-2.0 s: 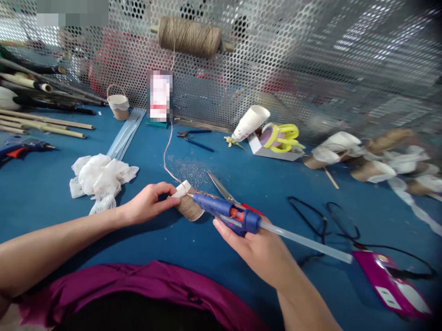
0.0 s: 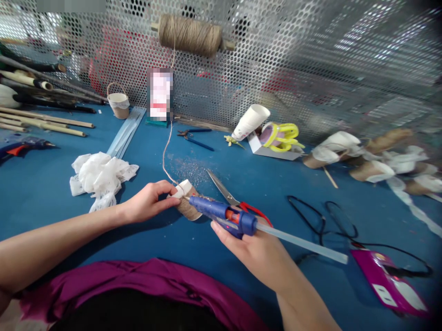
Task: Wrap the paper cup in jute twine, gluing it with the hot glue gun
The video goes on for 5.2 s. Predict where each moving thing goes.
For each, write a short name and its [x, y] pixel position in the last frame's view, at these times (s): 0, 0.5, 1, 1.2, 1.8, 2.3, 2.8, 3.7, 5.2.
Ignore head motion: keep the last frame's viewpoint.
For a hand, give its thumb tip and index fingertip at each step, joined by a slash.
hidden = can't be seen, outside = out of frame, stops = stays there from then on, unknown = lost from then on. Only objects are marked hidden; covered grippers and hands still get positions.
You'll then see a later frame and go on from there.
blue hot glue gun with glue stick: [225, 216] [230, 212] [231, 212] [233, 210] [236, 207] [237, 206] [236, 209] [236, 212] [234, 204]
right hand: [215, 222]/[213, 220] [220, 218]/[217, 222] [219, 219]/[218, 224] [221, 218]/[221, 226] [226, 216]/[227, 230] [227, 215]/[225, 226] [225, 217]/[227, 230] [224, 220]/[222, 229] [226, 210]/[221, 217]

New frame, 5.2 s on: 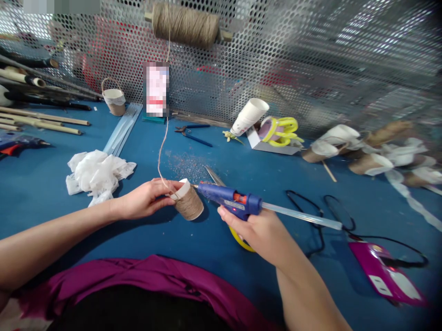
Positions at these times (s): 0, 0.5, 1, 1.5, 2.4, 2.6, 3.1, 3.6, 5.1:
blue hot glue gun with glue stick: [232, 200] [233, 201] [233, 204] [226, 214] [231, 199] [236, 201] [234, 200] [241, 185] [247, 169]
jute twine strand: [161, 151] [161, 151] [161, 151] [161, 151] [161, 151] [161, 151] [161, 151] [161, 151] [188, 137]
right hand: [224, 206]/[219, 212] [224, 209]/[220, 219] [223, 213]/[223, 225] [216, 221]/[213, 224] [222, 207]/[217, 211] [224, 210]/[225, 222] [224, 209]/[220, 218] [226, 194]/[224, 197] [195, 176]/[197, 182]

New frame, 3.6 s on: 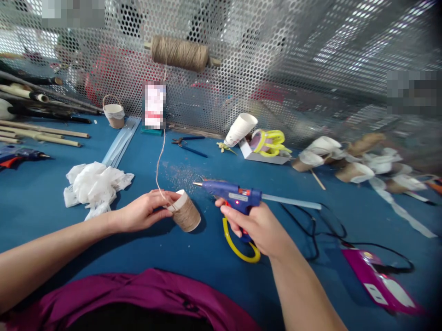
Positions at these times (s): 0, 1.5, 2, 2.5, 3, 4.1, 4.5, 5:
blue hot glue gun with glue stick: [234, 196] [237, 180] stops
jute twine strand: [160, 159] [184, 150] [183, 149] [187, 148] [188, 143] [188, 145] [179, 148] [181, 146]
right hand: [221, 204]/[219, 207] [191, 188]/[193, 193] [192, 188]/[194, 195] [190, 188]/[193, 196] [194, 187]/[198, 194] [192, 187]/[197, 190] [183, 195]/[187, 198] [183, 194]/[189, 199]

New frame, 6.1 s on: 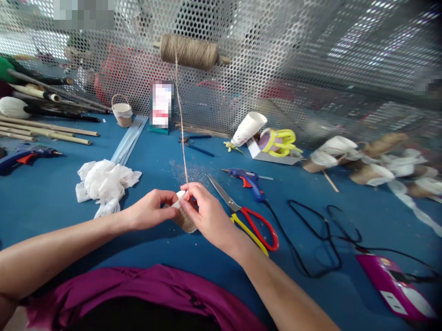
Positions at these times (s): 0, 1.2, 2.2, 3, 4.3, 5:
twine-wrapped paper cup: [184, 213] [197, 237] [187, 204] stops
blue hot glue gun with glue stick: [249, 181] [249, 181] [249, 181] [254, 171] [218, 215] [218, 216]
left hand: [178, 211]/[174, 215] [187, 237]/[180, 240] [180, 204]/[172, 209] [180, 203]/[174, 210] [181, 201]/[183, 204] [180, 202]/[188, 198]
right hand: [183, 198]/[185, 203] [189, 100]/[180, 94] [226, 178]/[223, 176] [247, 185]/[250, 179] [216, 228]/[214, 226] [216, 228]/[215, 226]

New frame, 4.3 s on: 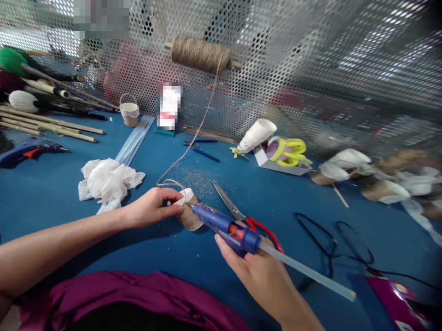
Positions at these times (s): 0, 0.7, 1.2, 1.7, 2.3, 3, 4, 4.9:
blue hot glue gun with glue stick: [228, 229] [227, 230] [230, 229] [229, 228] [226, 230] [237, 220] [238, 225] [240, 217]
left hand: [184, 207]/[186, 210] [184, 208]/[192, 204] [183, 208]/[193, 200] stops
right hand: [220, 238]/[218, 236] [220, 238]/[218, 236] [220, 236]/[217, 233] [221, 236]/[217, 237] [221, 235]/[215, 236] [226, 226]/[228, 239] [227, 233]/[234, 256] [226, 224]/[229, 237]

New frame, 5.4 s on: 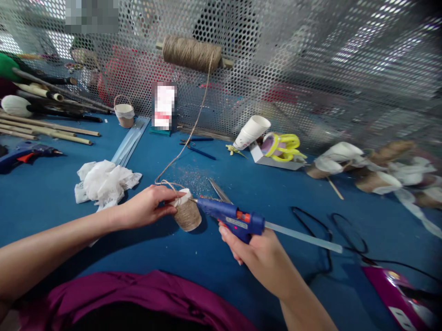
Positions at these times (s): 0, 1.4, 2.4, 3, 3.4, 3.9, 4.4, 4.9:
blue hot glue gun with glue stick: [233, 218] [231, 218] [226, 223] [228, 222] [230, 213] [257, 185] [241, 181] [246, 189]
right hand: [222, 226]/[229, 246] [222, 227]/[229, 248] [216, 231]/[221, 248] [217, 229]/[225, 250] [219, 220]/[224, 234] [242, 189]/[242, 199] [230, 178]/[234, 181] [182, 179]/[181, 183]

